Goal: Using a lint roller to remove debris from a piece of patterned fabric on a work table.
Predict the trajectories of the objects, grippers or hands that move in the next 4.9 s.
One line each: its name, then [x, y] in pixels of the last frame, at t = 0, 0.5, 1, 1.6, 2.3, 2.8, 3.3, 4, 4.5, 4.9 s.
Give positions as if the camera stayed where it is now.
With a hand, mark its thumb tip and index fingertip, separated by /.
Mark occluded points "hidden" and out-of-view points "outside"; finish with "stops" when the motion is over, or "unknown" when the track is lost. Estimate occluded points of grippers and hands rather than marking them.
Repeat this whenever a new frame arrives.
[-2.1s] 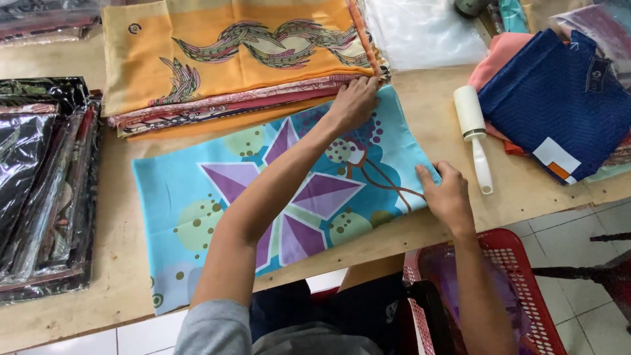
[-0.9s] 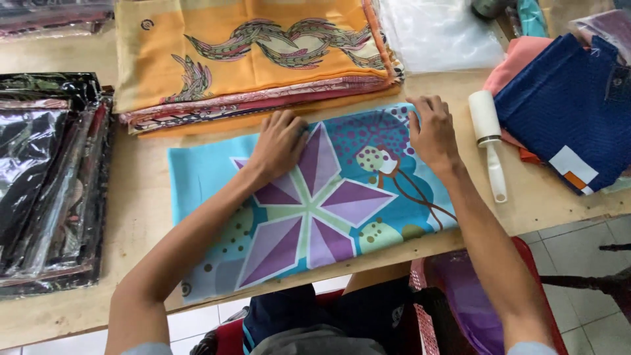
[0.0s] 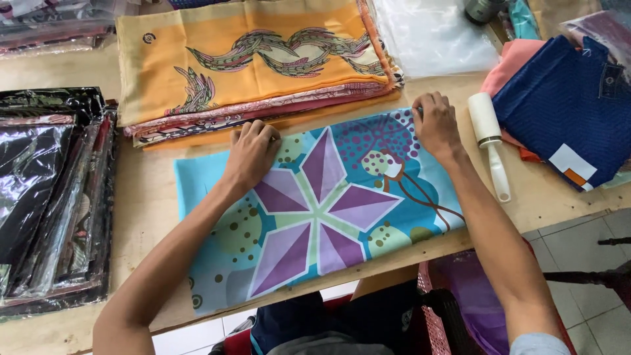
white lint roller: [489, 140] [489, 140] [489, 140] [489, 140] [489, 140] [489, 140] [489, 140] [487, 133] [331, 250] [475, 197]
left hand: [278, 145]/[275, 140] [279, 145]/[275, 141] [276, 140]/[274, 136] [280, 145]/[279, 134] [339, 236]/[334, 184] [339, 259]/[339, 197] [336, 274]/[349, 209] [303, 238]/[299, 184] [303, 267]/[286, 193] [303, 266]/[291, 198]
right hand: [413, 111]/[416, 108] [415, 109]/[417, 108] [417, 105]/[422, 103] [419, 105]/[424, 94] [387, 172]/[399, 142] [409, 190]/[409, 162] [416, 181]/[425, 154] [479, 160]/[493, 160] [343, 279]/[348, 261] [470, 224]/[482, 223]

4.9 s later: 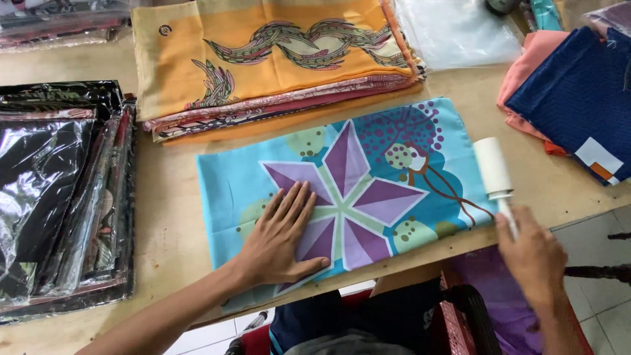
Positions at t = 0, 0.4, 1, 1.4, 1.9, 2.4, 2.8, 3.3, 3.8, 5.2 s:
white lint roller: [499, 191] [366, 266] [475, 200] [401, 218] [421, 193] [453, 167] [337, 199] [462, 134] [348, 188] [446, 137]
left hand: [330, 263]/[317, 193] [330, 263]/[317, 192] [330, 267]/[317, 192] [329, 271]/[316, 192] [317, 232]/[307, 180] [311, 215]/[299, 169] [291, 190]/[272, 153] [291, 192]/[272, 152] [283, 185]/[266, 148] [249, 182]/[235, 149]
right hand: [495, 219]/[507, 218] [393, 295]/[391, 275] [475, 233]/[481, 224] [412, 247]/[419, 227] [432, 230]/[436, 212] [459, 194]/[463, 191] [356, 225]/[360, 215] [459, 159]/[469, 156] [362, 214]/[367, 203] [442, 160]/[452, 158]

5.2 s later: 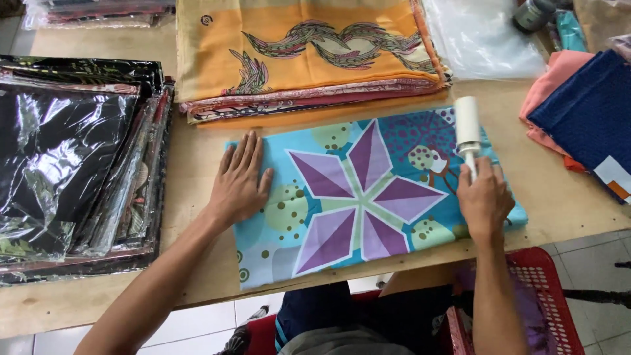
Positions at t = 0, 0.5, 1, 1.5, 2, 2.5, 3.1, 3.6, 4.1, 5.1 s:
white lint roller: [468, 145] [305, 194] [488, 146] [297, 206] [327, 199] [496, 172] [413, 188] [383, 217] [481, 208] [521, 212]
left hand: [273, 171]/[262, 140] [261, 164]/[262, 138] [265, 166]/[260, 137] [264, 168]/[275, 152] [287, 196]/[270, 152] [286, 197]/[273, 155] [297, 228]/[289, 172] [304, 240]/[296, 179] [306, 253]/[304, 187] [304, 249]/[304, 187]
right hand: [462, 167]/[472, 166] [317, 221]/[326, 211] [480, 167]/[489, 172] [300, 234]/[308, 222] [330, 222]/[341, 211] [485, 188]/[497, 196] [411, 212]/[423, 206] [390, 251]/[398, 235] [475, 230]/[487, 230] [510, 230]/[520, 232]

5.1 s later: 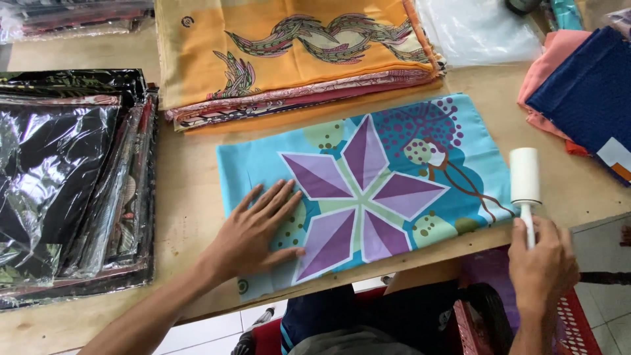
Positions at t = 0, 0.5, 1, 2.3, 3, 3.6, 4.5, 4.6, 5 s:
white lint roller: [525, 201] [359, 239] [510, 204] [399, 239] [386, 214] [497, 171] [480, 134] [454, 135] [319, 181]
left hand: [305, 254]/[300, 190] [286, 214]/[269, 169] [291, 219]/[274, 165] [322, 267]/[318, 202] [328, 238]/[318, 178] [324, 236]/[316, 176] [295, 187]/[279, 145] [295, 187]/[278, 145] [284, 184]/[270, 148]
right hand: [515, 220]/[525, 221] [372, 268]/[379, 249] [501, 226]/[513, 224] [412, 270]/[416, 247] [400, 243]/[406, 223] [489, 192]/[499, 194] [473, 156]/[484, 157] [448, 159]/[457, 160] [330, 204]/[338, 197]

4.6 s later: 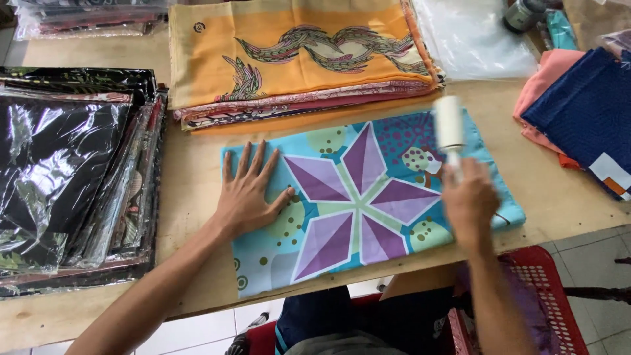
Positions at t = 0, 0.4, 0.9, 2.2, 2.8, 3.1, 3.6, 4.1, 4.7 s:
white lint roller: [452, 145] [319, 185] [478, 143] [320, 191] [481, 152] [376, 178] [444, 169] [364, 212] [499, 188]
left hand: [296, 189]/[281, 149] [285, 187]/[273, 151] [286, 185]/[271, 145] [279, 183]/[271, 149] [282, 188]/[273, 150] [274, 183]/[269, 150] [271, 189]/[273, 156] [300, 209]/[286, 166] [312, 230]/[300, 181]
right hand: [445, 168]/[454, 170] [329, 208]/[337, 202] [472, 160]/[482, 164] [330, 213]/[339, 206] [472, 169]/[483, 173] [380, 206]/[391, 195] [440, 190]/[452, 191] [375, 243]/[383, 226] [489, 210]/[502, 201]

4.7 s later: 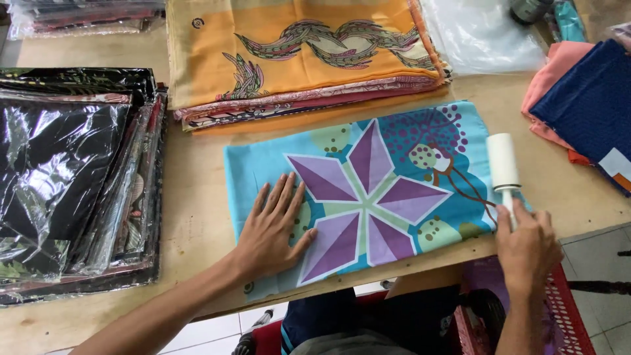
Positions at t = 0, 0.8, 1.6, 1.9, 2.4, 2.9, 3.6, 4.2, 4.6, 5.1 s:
white lint roller: [507, 186] [490, 209] [464, 226] [537, 218] [397, 227] [489, 200] [403, 224] [432, 214] [333, 236] [515, 202]
left hand: [318, 232]/[305, 182] [333, 262]/[324, 194] [334, 263]/[328, 196] [336, 262]/[329, 196] [336, 262]/[325, 193] [328, 261]/[318, 194] [286, 273]/[272, 215] [283, 271]/[252, 207] [279, 267]/[260, 210] [281, 268]/[267, 213]
right hand: [497, 209]/[509, 199] [487, 238]/[498, 232] [465, 259]/[475, 253] [526, 239]/[539, 230] [408, 258]/[416, 241] [478, 226]/[488, 218] [407, 255]/[415, 241] [434, 258]/[434, 253] [339, 267]/[348, 247] [504, 220]/[513, 220]

